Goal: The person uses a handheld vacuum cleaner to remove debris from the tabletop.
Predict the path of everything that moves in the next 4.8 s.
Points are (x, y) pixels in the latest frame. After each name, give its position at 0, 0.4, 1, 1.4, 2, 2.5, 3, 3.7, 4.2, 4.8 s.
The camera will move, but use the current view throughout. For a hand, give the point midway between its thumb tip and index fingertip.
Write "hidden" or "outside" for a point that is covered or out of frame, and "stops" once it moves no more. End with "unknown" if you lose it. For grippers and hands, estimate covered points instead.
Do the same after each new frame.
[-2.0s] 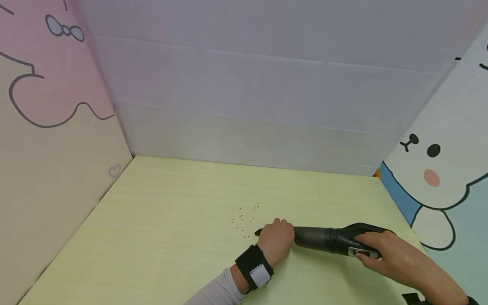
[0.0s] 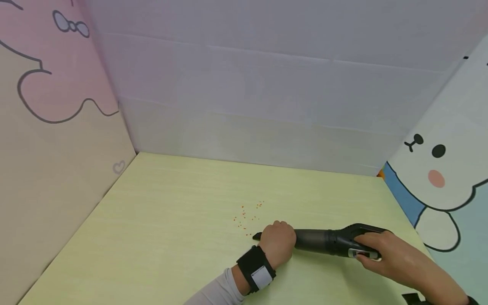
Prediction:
black handheld vacuum cleaner: (328, 241) (327, 241) (328, 236) (328, 233) (327, 231) (327, 230) (327, 229) stops
left hand: (284, 242) (284, 240) (286, 232) (287, 227) (287, 224) (288, 222) (289, 220) stops
right hand: (351, 252) (350, 252) (352, 250) (352, 249) (351, 246) (350, 244) stops

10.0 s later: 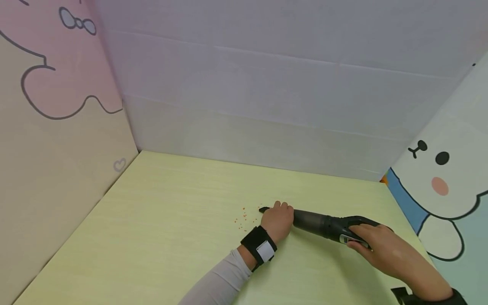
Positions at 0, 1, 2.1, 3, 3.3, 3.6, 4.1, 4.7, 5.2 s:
black handheld vacuum cleaner: (324, 225) (320, 225) (328, 233) (324, 234) (323, 234) (323, 234) (320, 234) (322, 236) (324, 240)
left hand: (287, 215) (285, 215) (290, 224) (284, 226) (284, 227) (283, 227) (281, 226) (282, 230) (282, 235)
right hand: (347, 239) (343, 240) (352, 246) (348, 246) (347, 247) (347, 247) (344, 247) (346, 249) (349, 252)

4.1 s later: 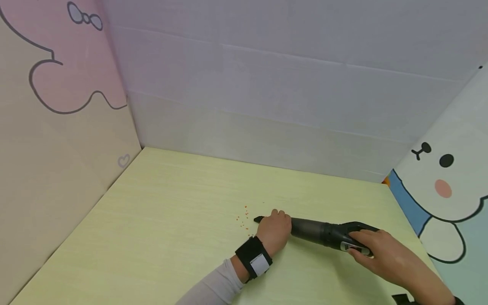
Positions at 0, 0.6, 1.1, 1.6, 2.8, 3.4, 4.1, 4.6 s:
black handheld vacuum cleaner: (323, 233) (325, 236) (326, 239) (330, 243) (323, 243) (319, 241) (317, 240) (314, 240)
left hand: (283, 225) (285, 228) (285, 233) (287, 238) (280, 239) (278, 237) (276, 235) (274, 234)
right hand: (346, 247) (348, 248) (351, 252) (356, 256) (347, 256) (344, 255) (340, 254) (337, 253)

